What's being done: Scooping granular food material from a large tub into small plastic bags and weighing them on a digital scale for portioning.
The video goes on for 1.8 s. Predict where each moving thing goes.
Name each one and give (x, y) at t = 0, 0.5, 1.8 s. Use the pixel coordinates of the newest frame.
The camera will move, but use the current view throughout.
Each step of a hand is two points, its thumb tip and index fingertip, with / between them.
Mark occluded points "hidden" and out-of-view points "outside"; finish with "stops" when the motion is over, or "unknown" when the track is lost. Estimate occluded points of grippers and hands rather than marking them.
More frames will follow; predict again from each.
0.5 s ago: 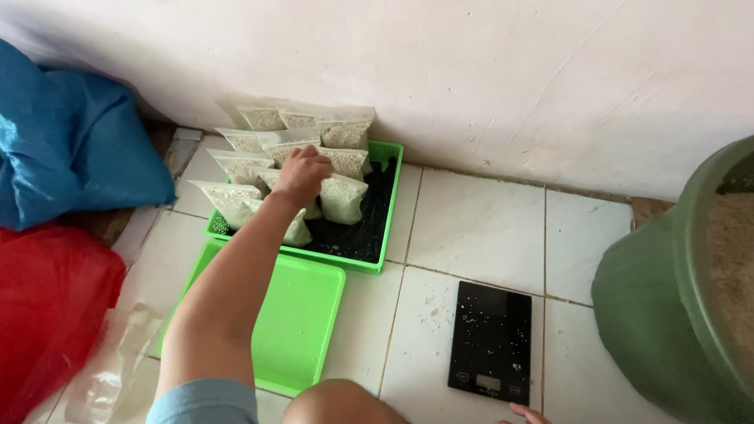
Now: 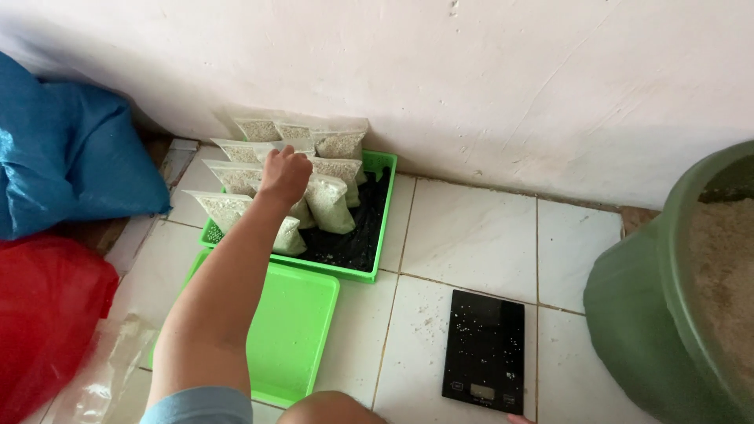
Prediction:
small clear plastic bag of grains: (280, 157) (304, 171) (417, 237)
left hand: (300, 172)/(303, 176) (324, 186)/(328, 160) outside

